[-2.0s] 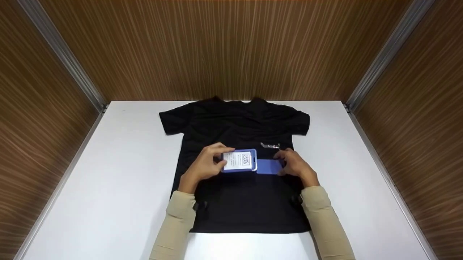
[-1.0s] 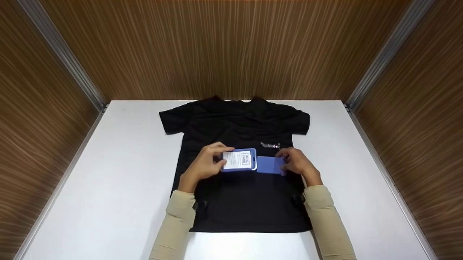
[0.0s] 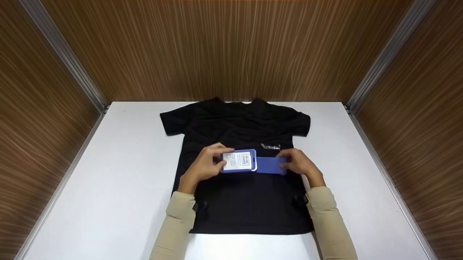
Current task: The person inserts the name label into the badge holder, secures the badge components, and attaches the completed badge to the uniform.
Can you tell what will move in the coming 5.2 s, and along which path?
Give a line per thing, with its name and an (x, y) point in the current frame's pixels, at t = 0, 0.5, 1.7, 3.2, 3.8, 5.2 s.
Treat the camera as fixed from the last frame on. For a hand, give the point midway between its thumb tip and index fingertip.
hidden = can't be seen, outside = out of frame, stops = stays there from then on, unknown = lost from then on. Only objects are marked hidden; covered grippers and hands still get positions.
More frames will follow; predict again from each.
blue badge holder back plate: (272, 165) (272, 165) (271, 160) (272, 154) stops
right hand: (283, 162) (282, 160) (279, 152) (283, 147) stops

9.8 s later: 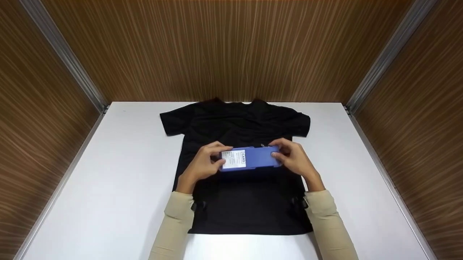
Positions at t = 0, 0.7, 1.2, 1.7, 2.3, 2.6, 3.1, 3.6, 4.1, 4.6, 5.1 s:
right hand: (274, 149) (272, 150) (271, 151) (269, 150) (268, 151) stops

